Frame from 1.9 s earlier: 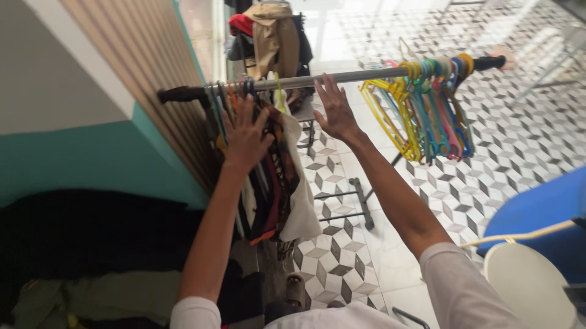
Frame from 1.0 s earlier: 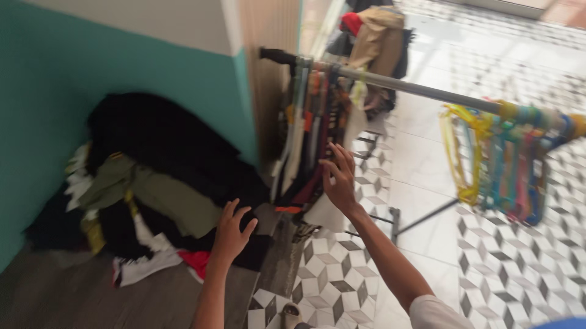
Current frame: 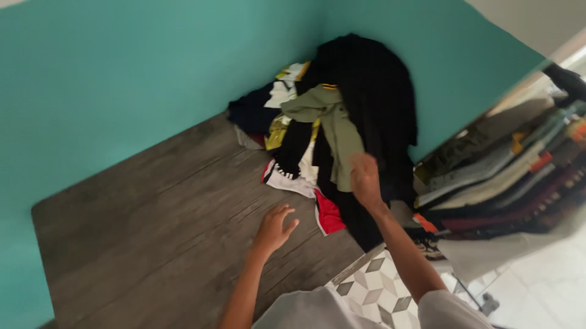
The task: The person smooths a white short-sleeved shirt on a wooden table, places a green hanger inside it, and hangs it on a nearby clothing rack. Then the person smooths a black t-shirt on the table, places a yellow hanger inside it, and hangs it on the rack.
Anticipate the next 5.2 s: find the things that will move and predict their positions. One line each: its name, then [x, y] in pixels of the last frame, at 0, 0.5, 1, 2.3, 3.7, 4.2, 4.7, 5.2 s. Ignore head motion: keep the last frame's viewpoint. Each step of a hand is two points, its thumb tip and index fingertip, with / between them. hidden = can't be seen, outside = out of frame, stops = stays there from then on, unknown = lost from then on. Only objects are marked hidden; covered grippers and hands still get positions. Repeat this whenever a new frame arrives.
black Harley-Davidson t-shirt: hidden [336, 81] [355, 87] [280, 226] [198, 323] outside outside outside
dark charcoal garment: [371, 114] [371, 114] [347, 130] [348, 196] stops
left hand: [296, 221]/[291, 210] [289, 243]/[283, 235] [334, 145]/[331, 125] [283, 218]/[277, 232] outside outside outside outside
right hand: [357, 169]/[353, 158] [336, 98]/[347, 74] [355, 98]/[361, 88] [287, 235]/[294, 206] [218, 326]/[226, 297] outside outside/[232, 320] outside/[247, 322]

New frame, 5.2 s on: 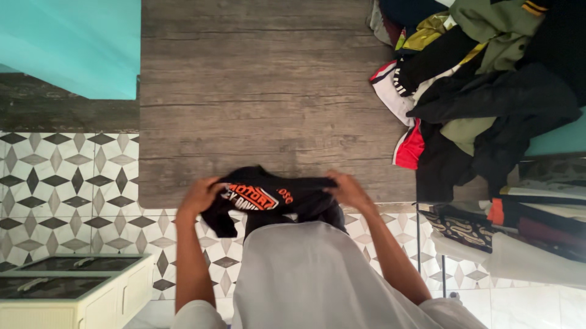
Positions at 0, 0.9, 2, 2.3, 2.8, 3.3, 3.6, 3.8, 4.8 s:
black Harley-Davidson t-shirt: [270, 196] [289, 156] [310, 167] [310, 159] [280, 156] [282, 160] [293, 166] [296, 160] [305, 166]
left hand: [224, 184]/[223, 181] [227, 150]/[227, 144] [286, 149]/[276, 130] [262, 149]/[252, 138] [199, 147]/[194, 134] [216, 171]/[203, 165] [213, 169]/[210, 160] [193, 149]/[192, 143] [220, 118]/[220, 117]
right hand: [326, 190]/[327, 177] [394, 96]/[397, 83] [394, 133]/[386, 117] [407, 127]/[403, 112] [404, 117]/[399, 115] [322, 124]/[326, 108] [358, 121]/[356, 112] [375, 103]/[376, 95] [384, 102]/[388, 95]

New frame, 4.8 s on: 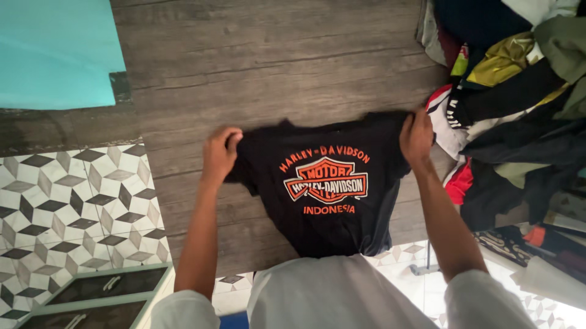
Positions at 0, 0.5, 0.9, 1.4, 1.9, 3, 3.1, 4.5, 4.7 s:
black Harley-Davidson t-shirt: [325, 183] [317, 166] [319, 169] [323, 164] [318, 141] [280, 127] [281, 131] [287, 150] [290, 148]
left hand: [239, 133]/[239, 131] [235, 116]/[222, 106] [236, 135]/[225, 147] [227, 135]/[210, 132] [264, 85]/[244, 66] [249, 211]/[250, 213] [238, 211]/[240, 210] [252, 237]/[244, 241] [249, 241]/[243, 244]
right hand: [408, 116]/[413, 109] [388, 104]/[409, 89] [391, 113]/[410, 101] [407, 121]/[408, 106] [353, 68]/[363, 50] [341, 217]/[344, 216] [346, 214]/[346, 218] [374, 243]/[379, 242] [377, 239]/[380, 239]

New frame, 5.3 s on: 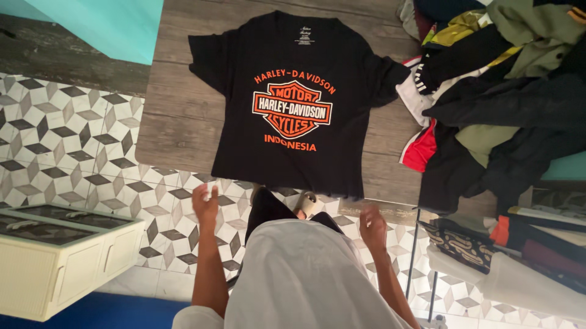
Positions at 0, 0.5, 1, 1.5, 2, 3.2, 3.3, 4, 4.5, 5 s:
black Harley-Davidson t-shirt: [292, 111] [303, 118] [314, 158] [302, 161] [301, 169] [281, 157] [290, 145] [294, 137] [293, 136] [292, 129]
left hand: [216, 184]/[206, 182] [217, 174]/[210, 190] [251, 163]/[240, 162] [228, 149]/[228, 152] [241, 135]/[222, 120] [219, 86]/[215, 85] [211, 68]/[205, 76] [250, 99]/[231, 78] [254, 96]/[238, 73] [255, 66]/[241, 45]
right hand: [361, 212]/[365, 210] [379, 174]/[384, 176] [377, 176]/[392, 172] [399, 182]/[407, 182] [376, 160]/[384, 152] [392, 194]/[390, 196] [408, 164]/[399, 171] [358, 113]/[371, 97] [380, 128]/[402, 115] [362, 101]/[378, 83]

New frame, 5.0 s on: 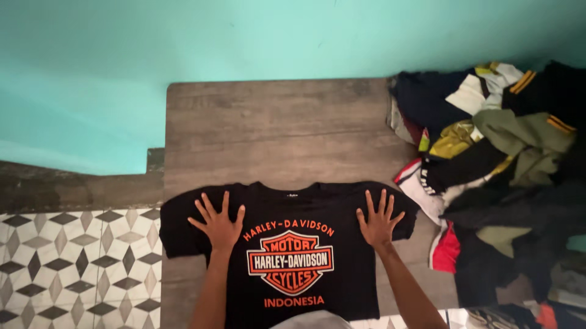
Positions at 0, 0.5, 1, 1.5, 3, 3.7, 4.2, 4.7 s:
black Harley-Davidson t-shirt: [291, 256] [292, 194] [281, 203] [269, 225] [264, 226] [263, 231] [256, 227] [278, 214]
left hand: [242, 207]/[226, 191] [239, 148]/[226, 136] [231, 273]/[212, 269] [202, 296]/[195, 293] outside [209, 307]/[189, 309] [192, 311]/[173, 321] [218, 310]/[210, 314]
right hand: [358, 211]/[369, 191] [351, 142]/[360, 125] [350, 261]/[370, 243] [352, 284]/[359, 278] [345, 304]/[353, 302] [343, 303]/[349, 301] [324, 299]/[335, 295] [353, 302]/[358, 283]

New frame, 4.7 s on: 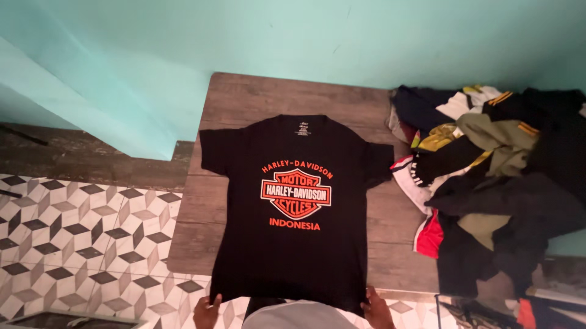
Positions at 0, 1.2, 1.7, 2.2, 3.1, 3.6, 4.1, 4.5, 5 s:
black Harley-Davidson t-shirt: [296, 205] [321, 196] [327, 181] [326, 174] [332, 176] [330, 190] [324, 193] [319, 200] [318, 210]
left hand: [224, 287]/[214, 291] [257, 196]/[252, 196] [262, 134]/[248, 119] [294, 119]/[286, 106] [259, 142]/[252, 128] [277, 197]/[271, 180] [258, 222]/[256, 227] [247, 233]/[242, 232] [240, 249]/[236, 250]
right hand: [359, 300]/[366, 283] [388, 199]/[391, 191] [397, 142]/[407, 130] [365, 127]/[373, 113] [403, 156]/[415, 146] [384, 209]/[392, 195] [384, 244]/[393, 243] [393, 252]/[397, 250] [392, 278]/[396, 275]

